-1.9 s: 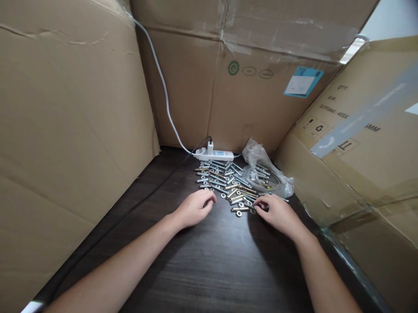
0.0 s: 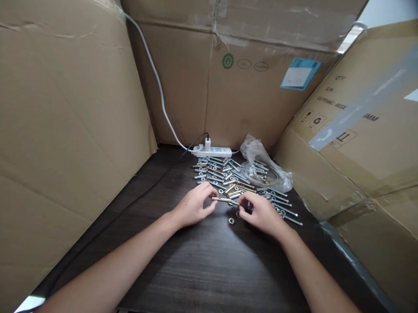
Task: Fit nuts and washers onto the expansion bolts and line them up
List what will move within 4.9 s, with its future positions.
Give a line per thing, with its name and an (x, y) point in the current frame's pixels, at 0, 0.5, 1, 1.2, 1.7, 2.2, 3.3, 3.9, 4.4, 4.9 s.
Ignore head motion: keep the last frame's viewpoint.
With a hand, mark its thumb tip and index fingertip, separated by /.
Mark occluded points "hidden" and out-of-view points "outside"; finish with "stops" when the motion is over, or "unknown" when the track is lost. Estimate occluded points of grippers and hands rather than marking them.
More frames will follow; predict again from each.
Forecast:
gold expansion bolt: (223, 200) (215, 200) (220, 199) (221, 199) (224, 203) (223, 198) (203, 221) (205, 194) stops
flat metal washer: (238, 205) (238, 205) (237, 204) (237, 204) (231, 204) (229, 200) hidden hidden hidden hidden
split spring washer: (238, 215) (238, 215) (238, 215) (238, 215) (238, 215) (238, 215) (238, 215) (239, 214) (241, 215) (246, 220)
left hand: (215, 201)/(217, 200) (215, 204)/(217, 202) (216, 202)/(219, 200) (217, 203)/(219, 201) (220, 206)/(223, 204) (217, 200)/(219, 200) (201, 222)/(206, 220) (206, 199)/(208, 197) stops
right hand: (243, 210)/(240, 207) (242, 208)/(238, 206) (241, 207)/(237, 205) (241, 206)/(237, 204) (233, 210)/(225, 201) (235, 205)/(227, 200) (244, 217)/(240, 213) (243, 219)/(240, 215) (244, 219)/(243, 216) (254, 224)/(244, 217)

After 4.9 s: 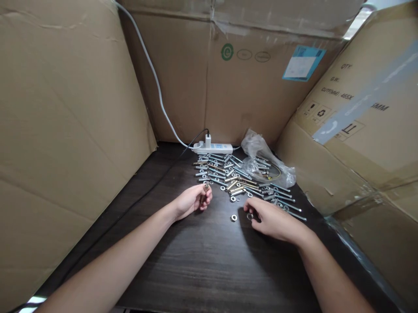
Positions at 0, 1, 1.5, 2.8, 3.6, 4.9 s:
gold expansion bolt: (205, 190) (206, 192) (209, 197) (217, 204) (220, 206) (220, 207)
silver hex nut: (234, 217) (234, 217) (234, 217) (234, 215) (226, 206) (227, 207)
split spring washer: (249, 217) (246, 214) (238, 199) hidden hidden hidden
left hand: (208, 195)/(207, 195) (210, 195)/(207, 197) (215, 192)/(215, 201) (222, 201)/(225, 208) (227, 212)/(229, 211) (225, 212)/(228, 210)
right hand: (257, 220)/(246, 213) (251, 219)/(245, 212) (241, 204)/(238, 204) (238, 219)/(233, 214) (231, 211)/(227, 204) (233, 212)/(227, 205)

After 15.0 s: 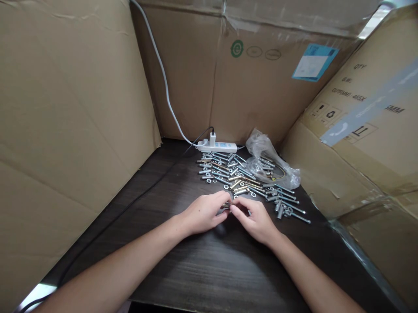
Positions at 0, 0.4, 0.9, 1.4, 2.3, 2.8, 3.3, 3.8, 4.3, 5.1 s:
gold expansion bolt: (225, 207) (225, 206) (227, 206) (227, 206) (235, 204) (233, 200) (267, 158) hidden hidden hidden
silver hex nut: hidden hidden (232, 206) (233, 206) (244, 203) hidden hidden hidden hidden hidden
left hand: (227, 214)/(232, 208) (228, 213)/(231, 207) (228, 213)/(233, 205) (227, 213)/(233, 206) (227, 209)/(229, 209) (229, 208)/(230, 207) (224, 206)/(225, 209) (221, 205)/(223, 208) (218, 201)/(222, 203) (234, 199)/(237, 194)
right hand: (232, 209)/(230, 212) (232, 206)/(232, 214) (233, 207)/(232, 209) (232, 210)/(231, 210) (243, 206)/(246, 210) (234, 203)/(232, 201) (272, 166)/(272, 166) (265, 170)/(262, 169) (264, 191)/(259, 191) (266, 192)/(262, 190)

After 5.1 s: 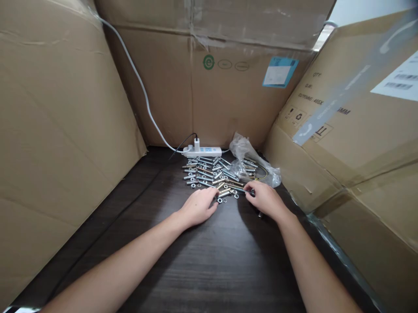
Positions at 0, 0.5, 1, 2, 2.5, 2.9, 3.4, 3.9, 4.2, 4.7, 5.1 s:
left hand: (217, 204)/(220, 198) (216, 203)/(220, 197) (214, 202)/(220, 196) (212, 200)/(220, 193) (214, 202)/(221, 199) (214, 202)/(220, 200) (214, 201)/(216, 199) (213, 197)/(216, 194) (215, 195)/(217, 192) (217, 195)/(217, 191) (210, 186)/(209, 189)
right hand: (248, 193)/(245, 192) (247, 194)/(244, 192) (246, 193)/(243, 192) (246, 195)/(244, 195) (247, 194)/(244, 193) (247, 194)/(245, 193) (245, 194)/(242, 192) (241, 195)/(238, 193) (239, 194)/(235, 192) (233, 198)/(228, 194) (229, 199)/(223, 196)

